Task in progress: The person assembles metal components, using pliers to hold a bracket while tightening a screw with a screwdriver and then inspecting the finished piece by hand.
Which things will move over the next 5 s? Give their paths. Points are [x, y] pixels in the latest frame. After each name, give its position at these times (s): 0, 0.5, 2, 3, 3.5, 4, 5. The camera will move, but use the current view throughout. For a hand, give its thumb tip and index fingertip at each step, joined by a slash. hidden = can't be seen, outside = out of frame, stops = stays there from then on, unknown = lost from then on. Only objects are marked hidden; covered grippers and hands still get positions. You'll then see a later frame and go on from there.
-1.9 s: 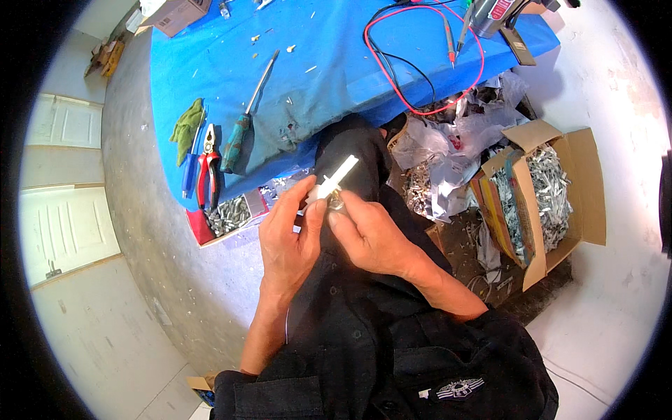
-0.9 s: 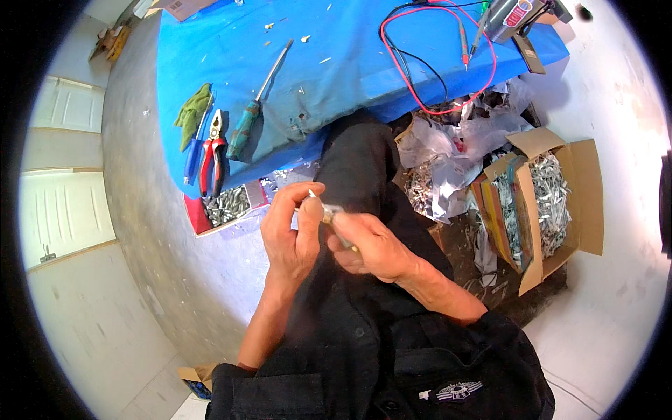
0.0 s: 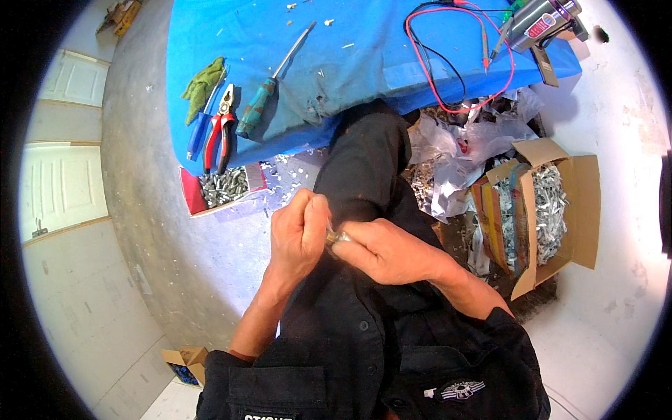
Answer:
white plastic forked piece: [326, 204] [321, 211] [265, 189] [258, 181] [214, 165] [587, 216] hidden
short metal cylinder with brass tip: [336, 237] [341, 228] [342, 287] [377, 203] [375, 194] [360, 198] [327, 208]
left hand: [317, 197]/[323, 217] [323, 220]/[321, 208] [254, 192]/[260, 187] [248, 188]/[246, 172] [208, 173]/[213, 156] [472, 235]/[513, 162] [323, 212]/[322, 208]
right hand: [337, 252]/[348, 250] [340, 240]/[347, 237] [342, 298]/[347, 310] [366, 216]/[362, 205] [362, 207]/[359, 196] [359, 201]/[359, 194] [332, 220]/[332, 196]

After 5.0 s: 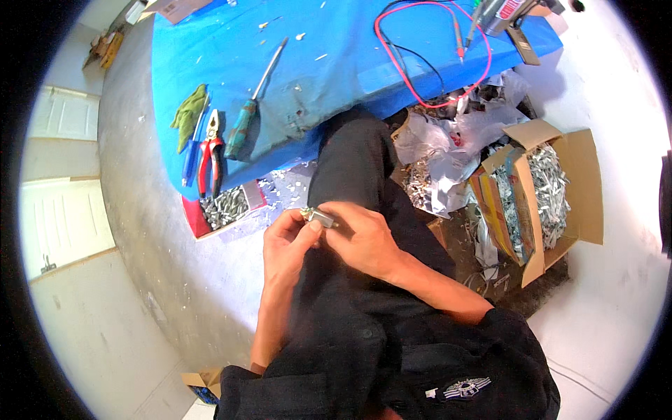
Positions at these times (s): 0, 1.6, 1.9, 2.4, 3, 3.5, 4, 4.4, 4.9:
metal cylinder with pin and plastic end: outside outside outside outside outside outside [254, 27] [305, 105] [322, 132]
left hand: [317, 222]/[316, 218] [257, 226]/[263, 227] [203, 230]/[212, 231] [163, 174]/[168, 174] [215, 29]/[208, 38] [236, 5]/[223, 13] [247, 46]/[252, 52] [291, 131]/[298, 127] [298, 161]/[300, 145]
right hand: [326, 229]/[324, 206] [334, 206]/[329, 215] [330, 202]/[328, 216] [329, 195]/[325, 215] [323, 197]/[321, 216] [322, 202]/[323, 221] [315, 181]/[316, 202] [340, 132]/[334, 122] [353, 123]/[346, 114]

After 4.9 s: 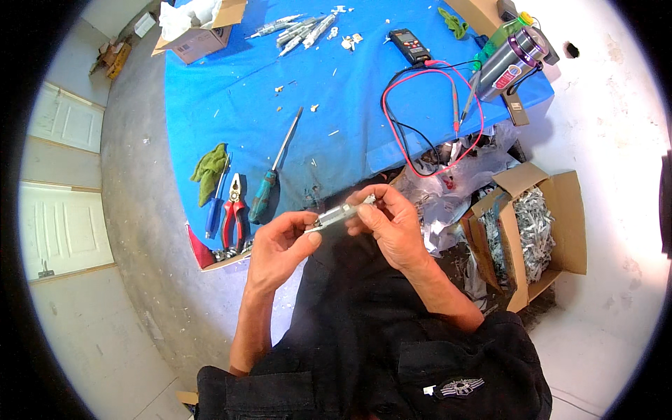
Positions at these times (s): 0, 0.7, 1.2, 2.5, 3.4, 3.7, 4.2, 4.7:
metal cylinder with pin and plastic end: [337, 215] [327, 230] [327, 220] [328, 203] [330, 192] [329, 193] [325, 191] [322, 192]
teal-handled screwdriver: [273, 171] [273, 171] [273, 171] [272, 172] [267, 232] [266, 247] stops
left hand: [316, 235]/[317, 219] [307, 222]/[309, 212] [300, 212]/[301, 213] [255, 207]/[245, 199] [252, 261]/[247, 237] [248, 273]/[244, 253] stops
right hand: [362, 207]/[356, 197] [339, 236]/[329, 234] [335, 233]/[327, 221] [331, 212]/[328, 207] [335, 203]/[341, 194] [334, 203]/[338, 195] [328, 201]/[333, 209] [326, 202]/[335, 211]

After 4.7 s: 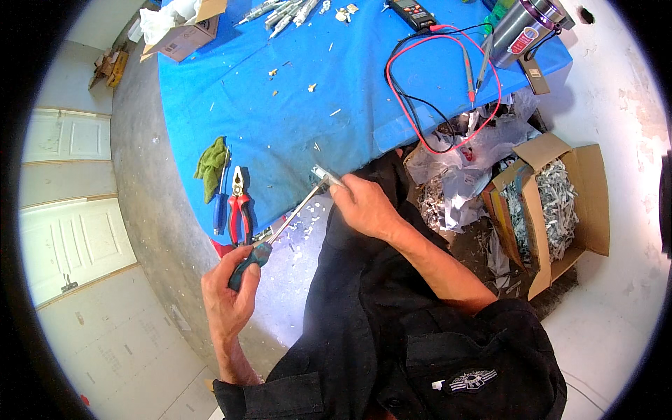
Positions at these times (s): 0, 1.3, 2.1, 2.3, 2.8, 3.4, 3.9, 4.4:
teal-handled screwdriver: [268, 243] [268, 242] [273, 246] [273, 246] [272, 245] [274, 243] [283, 245] [279, 247]
left hand: [254, 269]/[249, 254] [260, 262]/[255, 248] [267, 268]/[257, 250] [266, 267]/[258, 244] [269, 267]/[264, 242] [270, 268]/[262, 241] [275, 267]/[274, 247] [270, 261]/[274, 246]

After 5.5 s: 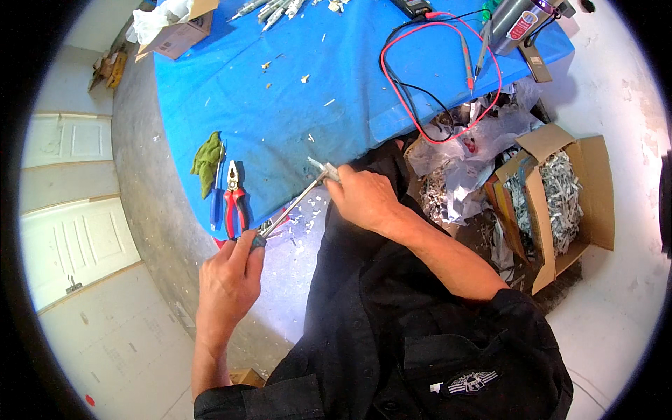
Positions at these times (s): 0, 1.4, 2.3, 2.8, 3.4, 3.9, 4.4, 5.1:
left hand: [261, 251]/[253, 235] [259, 249]/[250, 243] [261, 248]/[254, 244] [262, 245]/[248, 247] [267, 243]/[258, 245] [266, 245]/[248, 249] [273, 247]/[269, 256] [272, 243]/[263, 246]

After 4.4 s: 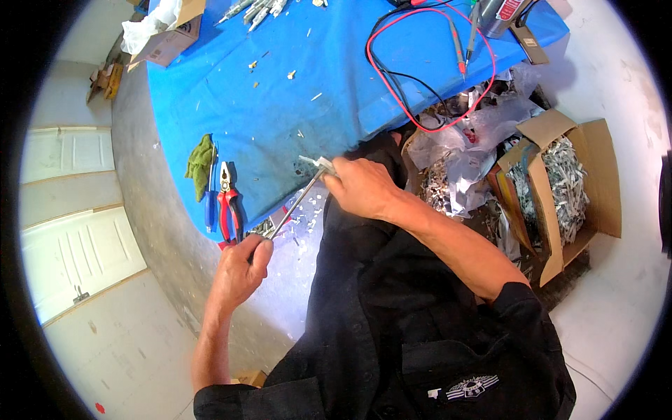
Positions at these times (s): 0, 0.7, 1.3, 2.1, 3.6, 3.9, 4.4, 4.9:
metal cylinder with pin and plastic end: [324, 165] [326, 165] [327, 161] [327, 161] [327, 168] [336, 185] [345, 184] [342, 187]
teal-handled screwdriver: [269, 238] [267, 233] [282, 227] [270, 238] [296, 231] [293, 257] [314, 272] [318, 269]
left hand: [267, 245]/[264, 255] [265, 242]/[257, 245] [282, 235]/[277, 232] [269, 247]/[262, 245] [296, 235]/[293, 234] [291, 263]/[292, 262] [313, 278]/[310, 276] [323, 276]/[318, 272]
right hand: [324, 179]/[341, 179] [326, 179]/[341, 179] [324, 175]/[334, 180] [324, 176]/[337, 177] [327, 175]/[333, 185] [338, 183]/[323, 190] [343, 190]/[341, 178] [346, 192]/[337, 183]

